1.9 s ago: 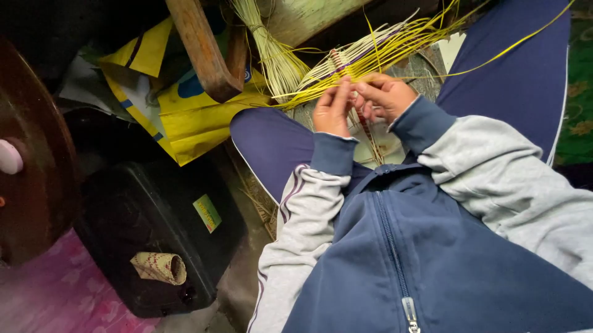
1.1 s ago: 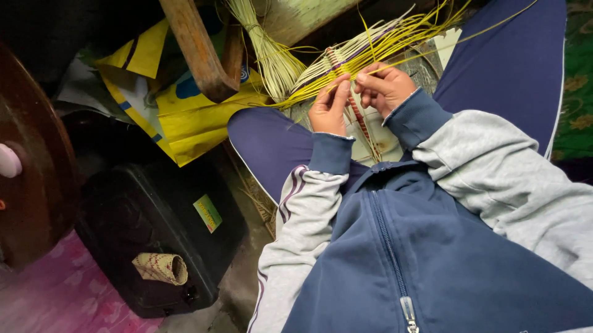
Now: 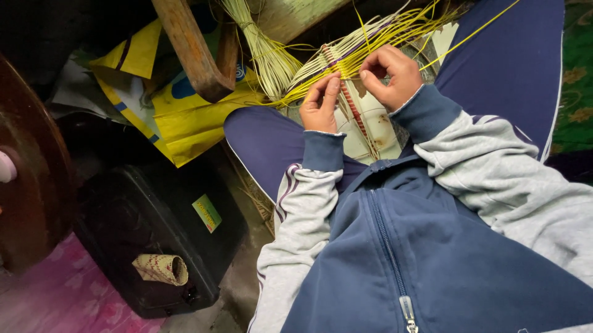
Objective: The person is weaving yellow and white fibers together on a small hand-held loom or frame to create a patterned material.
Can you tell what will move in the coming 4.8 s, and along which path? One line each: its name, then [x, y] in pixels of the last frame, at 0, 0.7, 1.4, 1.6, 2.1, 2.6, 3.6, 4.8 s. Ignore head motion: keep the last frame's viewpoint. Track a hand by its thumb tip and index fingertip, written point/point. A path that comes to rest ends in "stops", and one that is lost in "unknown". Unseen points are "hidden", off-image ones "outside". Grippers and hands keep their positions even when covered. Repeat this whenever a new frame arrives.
long yellow fiber strand: [371, 76] [363, 78] [372, 69] [366, 60] [355, 72] [351, 76] [345, 77] [342, 76]
left hand: [336, 84]/[336, 76] [343, 84]/[341, 77] [353, 87]/[352, 79] [344, 84]/[346, 78] [345, 86]/[344, 79] [348, 83]/[344, 81] [318, 91]/[319, 92] [315, 91]/[311, 94]
right hand: [365, 75]/[366, 73] [363, 77]/[364, 75] [379, 53]/[380, 48] [376, 56]/[367, 53] [362, 77]/[354, 52] [354, 78]/[355, 77] [365, 71]/[364, 70] [370, 61]/[372, 61]

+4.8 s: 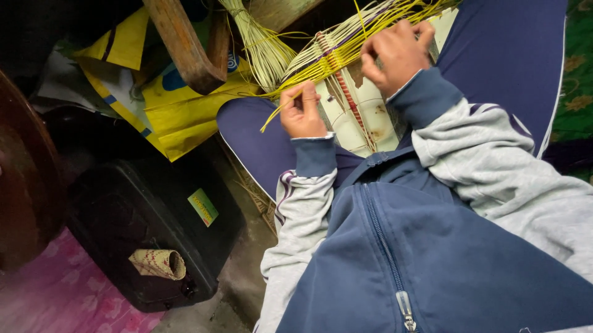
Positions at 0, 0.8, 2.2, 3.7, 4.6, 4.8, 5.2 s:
long yellow fiber strand: [338, 69] [330, 72] [330, 69] [314, 76] [297, 83] [295, 81] [317, 82]
left hand: [310, 86]/[307, 89] [303, 82]/[302, 78] [287, 86]/[284, 85] [273, 86]/[271, 80] [282, 89]/[280, 89] [289, 84]/[283, 76] [325, 79]/[323, 76]
right hand: [366, 54]/[369, 53] [357, 64]/[356, 64] [389, 36]/[390, 37] [359, 64]/[358, 64] [360, 57]/[359, 56] [359, 59]/[356, 58] [340, 72]/[339, 71]

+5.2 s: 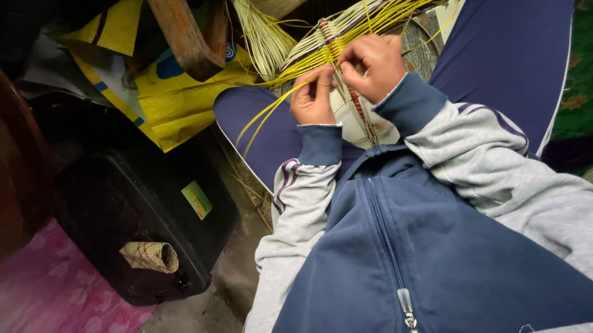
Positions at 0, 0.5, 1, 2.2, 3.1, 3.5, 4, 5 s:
left hand: [328, 72]/[326, 69] [264, 82]/[263, 82] [320, 72]/[321, 72] [321, 74]/[320, 71] [330, 72]/[328, 70] [318, 75]/[316, 72] [284, 80]/[283, 78] [299, 74]/[296, 72]
right hand: [345, 66]/[344, 64] [392, 36]/[391, 34] [337, 65]/[337, 61] [334, 69]/[333, 66] [338, 69]/[339, 66] [334, 69]/[336, 67] [362, 50]/[362, 50] [360, 51]/[359, 52]

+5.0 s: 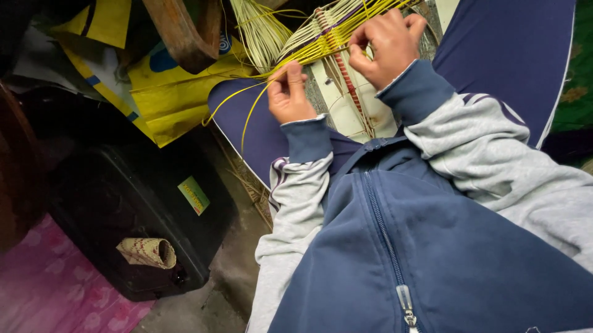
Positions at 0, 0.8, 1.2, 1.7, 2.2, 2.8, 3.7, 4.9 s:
long yellow fiber strand: [317, 58] [322, 61] [326, 61] [328, 62] [330, 60] [329, 60] [326, 65] [319, 65]
left hand: [295, 67]/[292, 66] [323, 64]/[325, 61] [320, 64]/[324, 60] [325, 65]/[327, 59] [333, 65]/[333, 60] [323, 63]/[325, 60] [331, 65]/[332, 63] [329, 65]/[330, 58]
right hand: [356, 44]/[356, 45] [352, 59]/[344, 54] [354, 58]/[347, 57] [355, 60]/[352, 56] [358, 58]/[351, 57] [356, 60]/[349, 54] [344, 65]/[343, 58] [345, 57]/[342, 45]

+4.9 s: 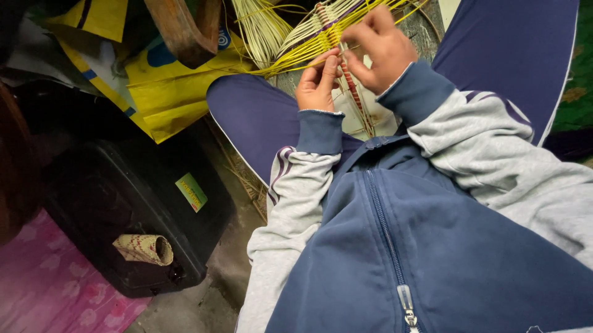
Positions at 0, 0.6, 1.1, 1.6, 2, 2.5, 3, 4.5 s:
left hand: [332, 60]/[334, 53] [333, 62]/[338, 55] [333, 65]/[335, 48] [324, 62]/[325, 57] [342, 70]/[342, 53] [328, 61]/[340, 61] [331, 60]/[332, 55] [346, 62]/[340, 49]
right hand: [350, 52]/[347, 40] [349, 67]/[341, 60] [354, 61]/[351, 55] [348, 65]/[351, 59] [348, 57]/[337, 50] [344, 61]/[341, 54] [345, 60]/[347, 54] [354, 49]/[354, 46]

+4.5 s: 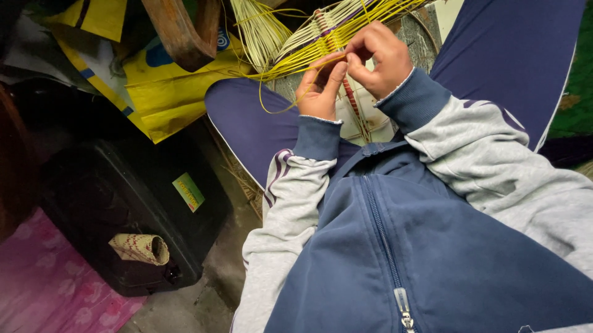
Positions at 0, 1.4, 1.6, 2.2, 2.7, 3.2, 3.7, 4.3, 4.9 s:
long yellow fiber strand: [324, 64] [327, 48] [328, 46] [321, 58] [319, 53] [302, 60] [313, 62] [325, 51] [359, 70]
left hand: [344, 69]/[338, 55] [287, 65]/[284, 56] [261, 70]/[259, 62] [314, 65]/[313, 58] [268, 69]/[265, 61] [303, 64]/[301, 59] [294, 66]/[291, 62] [257, 75]/[254, 68] [321, 64]/[320, 60]
right hand: [352, 56]/[352, 53] [377, 32]/[378, 29] [408, 3]/[407, 2] [333, 63]/[331, 61] [364, 47]/[356, 47] [329, 62]/[325, 47] [334, 63]/[338, 59] [382, 33]/[382, 29] [335, 63]/[336, 59]

